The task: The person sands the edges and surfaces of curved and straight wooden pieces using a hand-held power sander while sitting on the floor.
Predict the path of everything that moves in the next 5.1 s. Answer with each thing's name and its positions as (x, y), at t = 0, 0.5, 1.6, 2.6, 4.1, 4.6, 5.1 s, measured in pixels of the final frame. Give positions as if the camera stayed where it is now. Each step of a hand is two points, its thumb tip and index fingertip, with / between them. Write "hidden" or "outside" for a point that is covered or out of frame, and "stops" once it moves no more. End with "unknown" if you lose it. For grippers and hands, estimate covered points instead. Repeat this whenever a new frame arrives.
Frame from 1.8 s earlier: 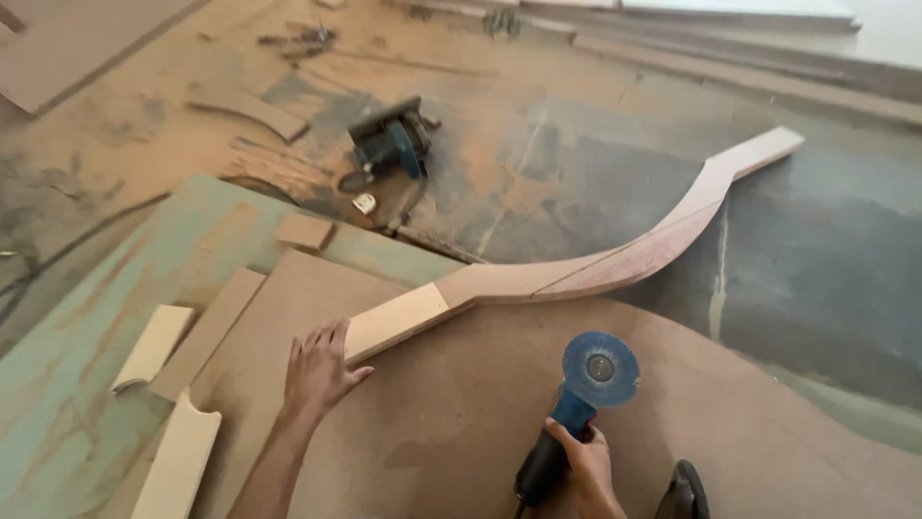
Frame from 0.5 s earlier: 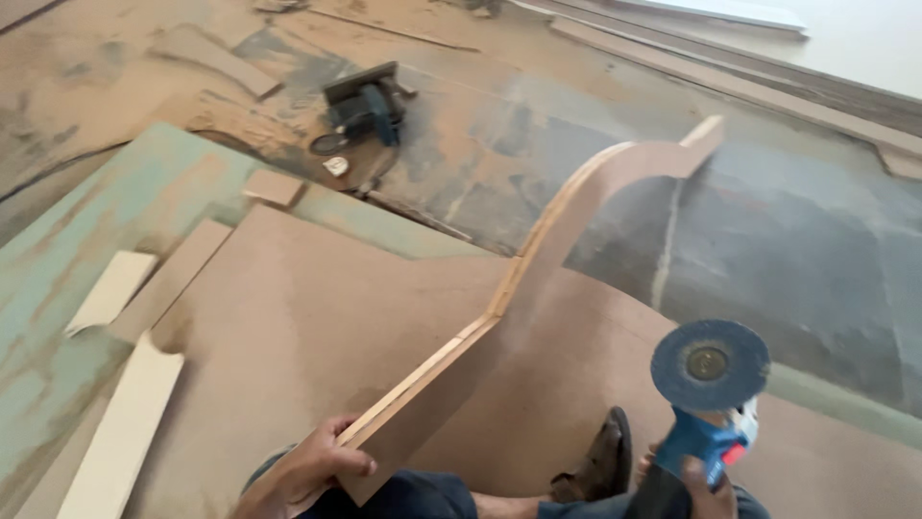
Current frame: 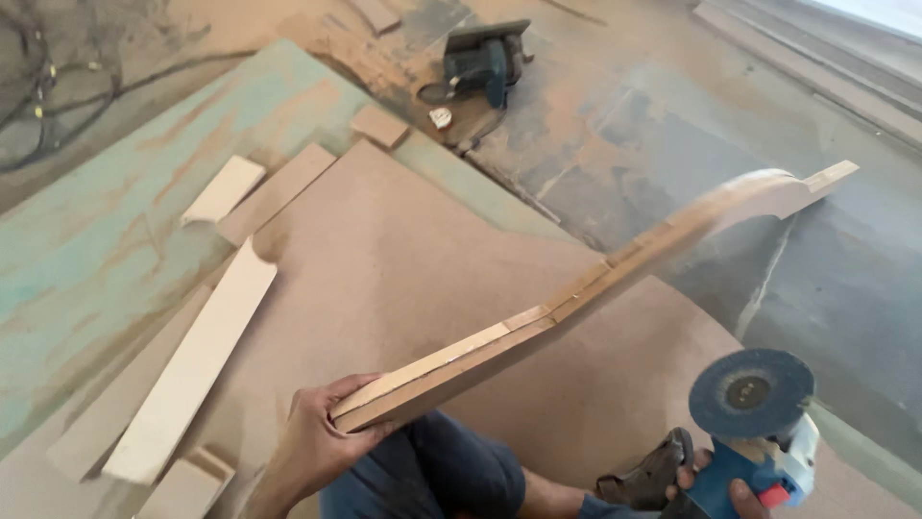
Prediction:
long curved wooden piece: (641, 252) (618, 284) (610, 283) (606, 269) (617, 265) (609, 269) (601, 273)
blue angle grinder with sanding disc: (742, 464) (691, 463) (563, 411) (556, 393) (492, 421) (475, 434) (543, 396)
left hand: (393, 425)/(386, 382) (373, 419)/(361, 382) (398, 411)/(387, 377) (411, 404)/(403, 369) stops
right hand: (750, 478)/(721, 440) (747, 471)/(683, 412) (536, 455)/(573, 363) (536, 430)/(569, 344) (480, 474)/(518, 361) (467, 481)/(501, 375) (528, 436)/(563, 347)

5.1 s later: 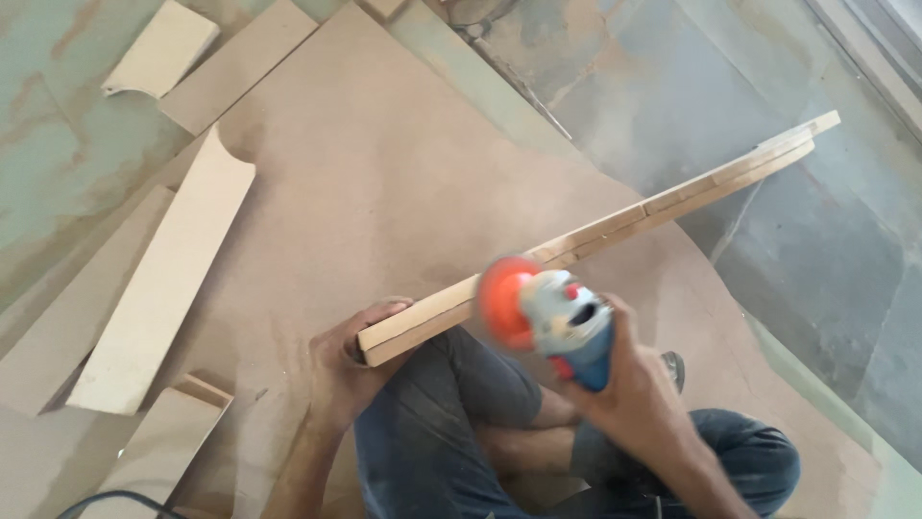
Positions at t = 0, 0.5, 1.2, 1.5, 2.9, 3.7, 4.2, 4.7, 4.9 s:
long curved wooden piece: (648, 213) (660, 214) (647, 214) (662, 214) (651, 219) (661, 216) (598, 259) (640, 326) (652, 316)
blue angle grinder with sanding disc: (576, 334) (474, 404) (543, 361) (479, 404) (575, 353) (624, 346) (796, 417) (815, 437) (838, 441)
left hand: (416, 338)/(400, 304) (397, 339)/(403, 306) (414, 338)/(403, 302) (407, 347)/(403, 309) (418, 344)/(407, 308) (413, 350)/(401, 315) (274, 415)/(292, 403) (383, 468)/(409, 377) (384, 473)/(406, 378)
right hand: (559, 373)/(600, 287) (485, 454)/(500, 336) (528, 395)/(567, 304) (486, 454)/(498, 336) (553, 384)/(594, 308) (607, 379)/(650, 312) (746, 437)/(813, 394) (766, 449)/(828, 410) (787, 464)/(853, 419)

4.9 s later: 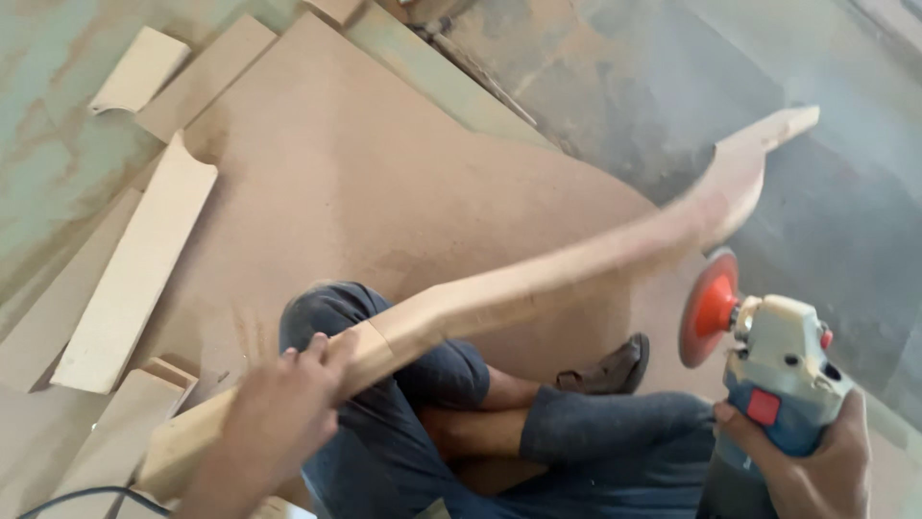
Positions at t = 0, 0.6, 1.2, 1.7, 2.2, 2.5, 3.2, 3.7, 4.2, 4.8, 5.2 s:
long curved wooden piece: (591, 267) (553, 233) (534, 226) (543, 227) (547, 228) (530, 244) (578, 233) (562, 259) (588, 253) (566, 269) (559, 237)
blue angle grinder with sanding disc: (778, 389) (686, 326) (592, 320) (563, 321) (564, 319) (673, 279) (615, 308) (749, 285) (584, 318) (799, 238) (598, 323)
left hand: (324, 409)/(348, 323) (359, 355)/(361, 326) (358, 348)/(365, 325) (369, 352)/(373, 329) (373, 357)/(378, 331) (371, 354)/(377, 333) (375, 380)/(373, 347) (374, 386)/(373, 343) (368, 407)/(362, 364) (370, 406)/(362, 359) (375, 380)/(371, 330)
right hand: (723, 412)/(797, 368) (653, 370)/(723, 283) (577, 362)/(607, 261) (561, 363)/(575, 260) (566, 360)/(579, 257) (648, 321)/(697, 233) (613, 347)/(641, 252) (702, 319)/(768, 242) (597, 363)/(608, 260) (761, 267)/(835, 195) (604, 368)/(624, 267)

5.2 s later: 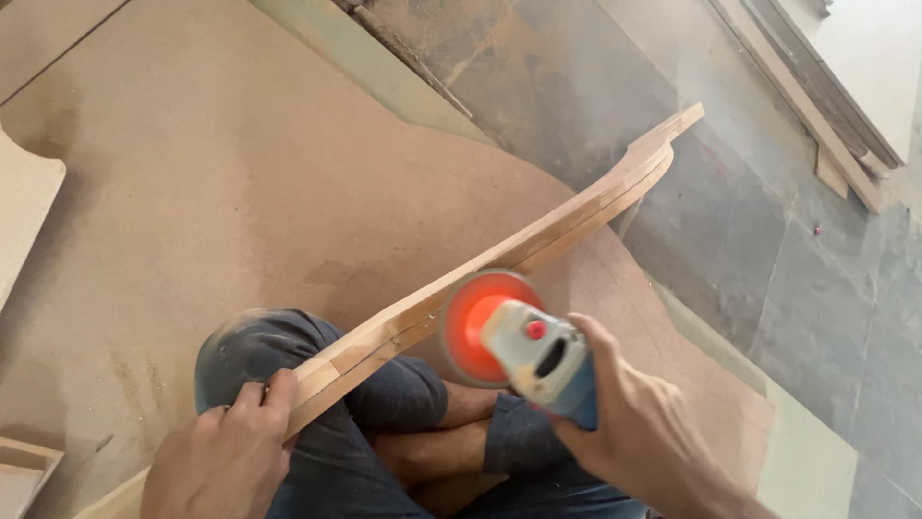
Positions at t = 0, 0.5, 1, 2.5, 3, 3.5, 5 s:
long curved wooden piece: (490, 259) (492, 267) (493, 259) (468, 288) (524, 225) (540, 182) outside
blue angle grinder with sanding disc: (547, 369) (625, 315) (530, 372) (706, 413) (694, 431) (672, 443) (508, 308)
left hand: (287, 449)/(276, 388) (285, 440)/(277, 382) (275, 446)/(274, 387) (355, 363)/(397, 300) (508, 255)/(546, 192) (532, 204)/(536, 172) (154, 253)/(137, 224)
right hand: (554, 416)/(570, 309) (611, 351)/(656, 271) (549, 420)/(564, 319) (691, 419)/(688, 381) (682, 431)/(674, 404) (667, 445)/(652, 436) (535, 286)/(498, 273)

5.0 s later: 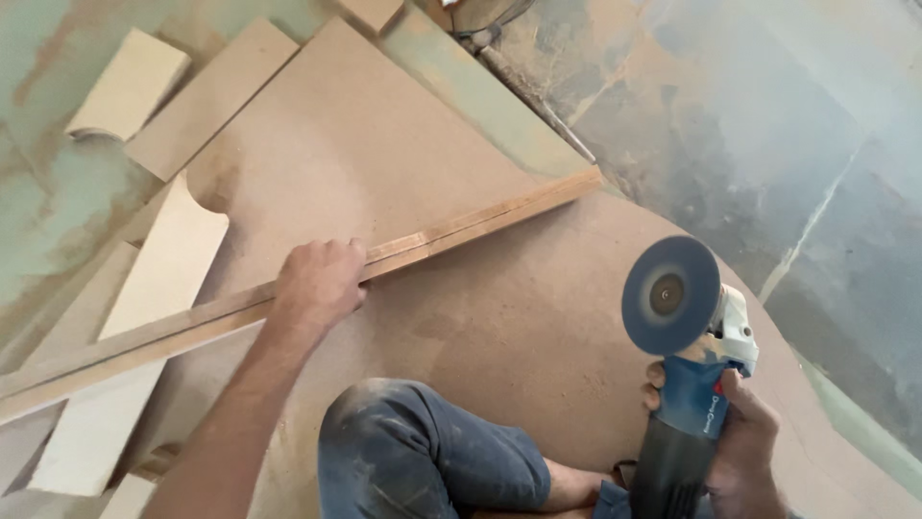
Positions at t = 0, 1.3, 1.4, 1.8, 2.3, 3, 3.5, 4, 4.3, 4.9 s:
long curved wooden piece: (187, 326) (213, 337) (215, 337) (219, 334) (217, 338) (246, 323) (249, 317) (223, 329) (206, 336) (200, 345)
blue angle grinder with sanding disc: (696, 382) (528, 266) (527, 264) (614, 250) (534, 262) (678, 230) (554, 260) (671, 236) (588, 254) (552, 258)
left hand: (363, 289)/(350, 263) (367, 287)/(365, 273) (368, 288)/(365, 273) (371, 288)/(368, 272) (375, 291)/(370, 271) (378, 297)/(361, 278) (376, 300)/(358, 280) (376, 298)/(362, 279) (373, 293)/(364, 276) (379, 297)/(370, 274)
right hand: (737, 368)/(683, 339) (514, 297)/(549, 220) (515, 298)/(549, 221) (590, 277)/(640, 208) (522, 297)/(557, 221) (650, 248)/(709, 201) (551, 292)/(589, 231) (644, 252)/(703, 205) (571, 279)/(615, 221) (534, 289)/(576, 222)

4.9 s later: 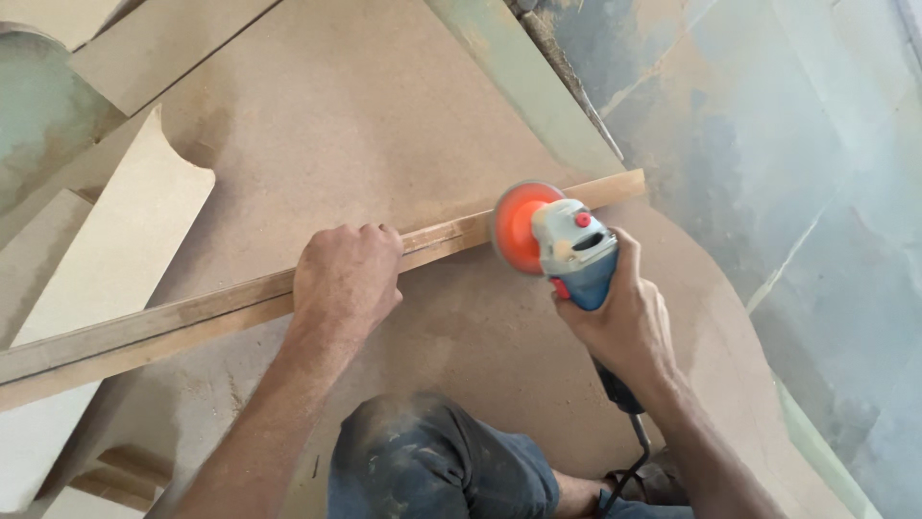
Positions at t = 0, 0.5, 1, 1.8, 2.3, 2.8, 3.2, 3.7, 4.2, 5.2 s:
long curved wooden piece: (158, 330) (168, 328) (173, 325) (183, 320) (175, 324) (77, 327) outside (153, 507) (285, 510) (319, 440)
blue angle grinder with sanding disc: (583, 262) (558, 260) (552, 258) (554, 269) (725, 263) (745, 354) (685, 353) (661, 369) (604, 413) (587, 408)
left hand: (382, 284)/(374, 257) (382, 278)/(374, 261) (381, 273)/(374, 261) (382, 279)/(379, 262) (384, 283)/(369, 260) (279, 289)/(260, 258) (375, 264)/(385, 173) (459, 320)/(448, 270) (452, 373)/(478, 318) (421, 382)/(460, 316)
right hand: (560, 292)/(613, 227) (536, 293)/(583, 227) (534, 292)/(581, 223) (541, 300)/(588, 234) (689, 264)/(749, 239) (733, 345)/(722, 334) (674, 350)/(663, 342) (653, 370)/(642, 344) (600, 440)/(581, 373) (589, 442)/(568, 368)

